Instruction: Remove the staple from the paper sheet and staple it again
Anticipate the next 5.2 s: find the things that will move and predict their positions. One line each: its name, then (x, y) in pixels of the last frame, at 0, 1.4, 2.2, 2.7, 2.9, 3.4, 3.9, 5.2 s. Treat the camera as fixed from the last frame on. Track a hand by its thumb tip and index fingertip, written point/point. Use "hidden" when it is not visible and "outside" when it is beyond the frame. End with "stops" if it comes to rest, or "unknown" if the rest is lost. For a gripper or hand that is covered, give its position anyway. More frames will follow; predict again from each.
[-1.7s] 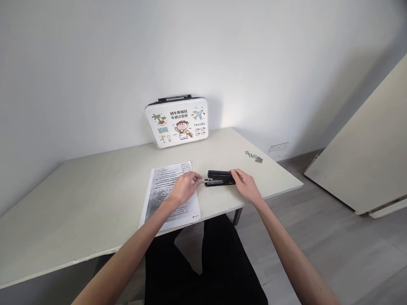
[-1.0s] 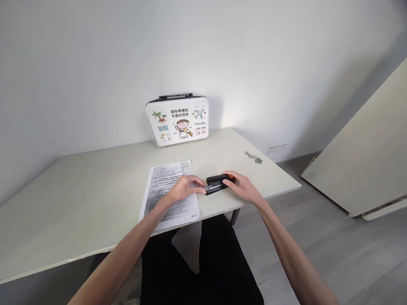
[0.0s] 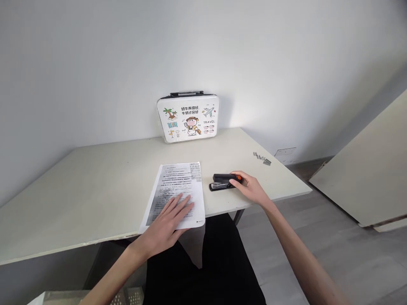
printed paper sheets: (176, 195) (197, 206) (199, 206) (199, 206) (200, 206) (200, 206) (199, 206) (169, 193)
left hand: (189, 228)/(195, 203) (221, 194)/(218, 176) (223, 195)/(218, 176) (224, 194)/(218, 176) (224, 194)/(219, 176) (224, 193)/(218, 172) (223, 193)/(216, 174) (168, 210)/(165, 190)
right hand: (232, 180)/(231, 178) (206, 169)/(207, 173) (205, 173)/(205, 172) (204, 174)/(205, 173) (204, 174)/(205, 174) (207, 174)/(204, 173) (206, 178)/(201, 172) (227, 185)/(227, 177)

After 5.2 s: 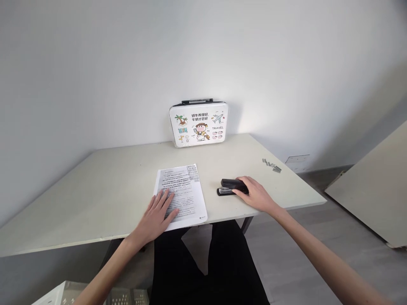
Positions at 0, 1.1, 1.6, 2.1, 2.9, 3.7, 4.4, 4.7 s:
black stapler with orange button: (232, 186) (245, 174) (229, 165) (214, 171) (191, 192) (193, 193) (189, 196) (186, 200)
printed paper sheets: (179, 195) (204, 176) (247, 171) (242, 177) stops
left hand: (177, 211)/(174, 192) (204, 186)/(199, 175) (246, 186)/(241, 169) (221, 205)/(221, 189) (176, 190)/(178, 188) (157, 185)/(166, 184) (162, 188)/(173, 188) (169, 192)/(177, 189)
right hand: (235, 190)/(235, 182) (245, 177)/(249, 174) (230, 169)/(235, 166) (215, 174)/(220, 173) (197, 189)/(196, 188) (206, 182)/(201, 183) (201, 199)/(194, 197) (198, 203)/(189, 208)

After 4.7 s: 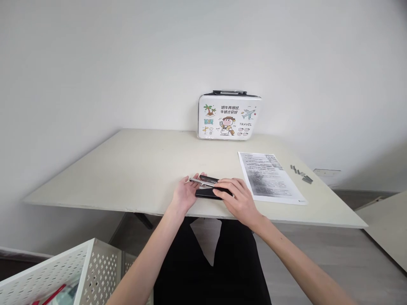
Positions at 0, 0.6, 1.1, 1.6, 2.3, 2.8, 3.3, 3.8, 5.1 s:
black stapler with orange button: (212, 187) (221, 183) (223, 176) (223, 162) (196, 151) (197, 151) (195, 151) stops
strip of silver staples: hidden hidden (193, 184) (188, 185) (188, 188) (188, 187) (188, 187) (189, 186) (304, 181)
left hand: (190, 177)/(199, 175) (189, 177)/(193, 174) (204, 185)/(205, 174) (192, 179)/(193, 175) (192, 181)/(193, 177) (191, 179)/(191, 176) (191, 179)/(191, 176) (183, 176)/(193, 174) (175, 183)/(175, 177)
right hand: (222, 193)/(212, 195) (235, 189)/(225, 186) (225, 180)/(228, 176) (224, 164)/(227, 161) (200, 153)/(200, 149) (203, 155)/(203, 148) (206, 155)/(202, 147) (191, 181)/(186, 171) (304, 185)/(299, 175)

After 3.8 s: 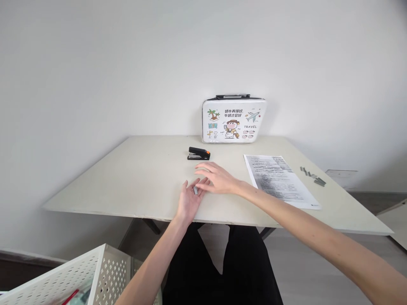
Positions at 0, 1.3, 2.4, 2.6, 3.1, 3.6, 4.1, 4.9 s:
printed paper sheets: (277, 180) (277, 180) (277, 180) (277, 180) (277, 180) (280, 179) (275, 183) (233, 199)
strip of silver staples: (196, 191) (317, 183) (320, 187) stops
left hand: (190, 180)/(199, 178) (182, 188)/(182, 181) (187, 190)/(182, 177) (186, 188)/(182, 177) (186, 185)/(183, 176) unknown
right hand: (197, 185)/(193, 175) (316, 188)/(310, 176) (289, 203)/(285, 187) (289, 203)/(286, 188) (290, 203)/(286, 188) (291, 203)/(287, 187) (287, 209)/(282, 191) (242, 228)/(240, 201)

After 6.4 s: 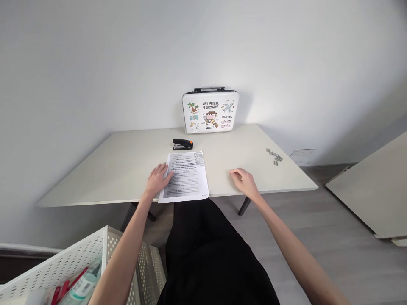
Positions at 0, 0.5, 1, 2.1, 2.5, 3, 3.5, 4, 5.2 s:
black stapler with orange button: (182, 144) (182, 144) (182, 144) (182, 144) (180, 143) (190, 139) (228, 167) (231, 171) (231, 171)
left hand: (172, 172)/(170, 166) (171, 172)/(170, 166) (169, 172)/(168, 166) (167, 160)/(166, 156) (179, 142)/(178, 138) (188, 140)/(187, 138) (225, 168)/(224, 164) (226, 176)/(224, 168) (196, 176)/(196, 167)
right hand: (232, 174)/(229, 176) (232, 173)/(230, 176) (233, 173)/(230, 175) (231, 172)/(228, 175) (231, 171)/(228, 174) (231, 170)/(227, 173) (242, 162)/(237, 163) (243, 162)/(237, 165) (249, 165)/(248, 164)

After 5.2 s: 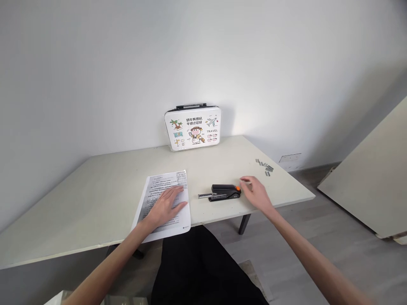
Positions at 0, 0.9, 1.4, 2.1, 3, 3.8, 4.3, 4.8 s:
strip of silver staples: (267, 174) (233, 182) (219, 202) (201, 194) (204, 194) (205, 195) (212, 197) hidden
left hand: (185, 202)/(185, 190) (208, 196)/(210, 189) (216, 202)/(218, 198) (202, 193)/(198, 194) (205, 195)/(201, 196) (202, 197)/(199, 198) (212, 202)/(207, 199) (220, 198)/(214, 192)
right hand: (243, 181)/(242, 180) (234, 180)/(232, 183) (221, 197)/(219, 201) (249, 180)/(247, 181) (248, 182)/(246, 183) (247, 181)/(245, 183) (231, 177)/(224, 182) (230, 178)/(224, 182)

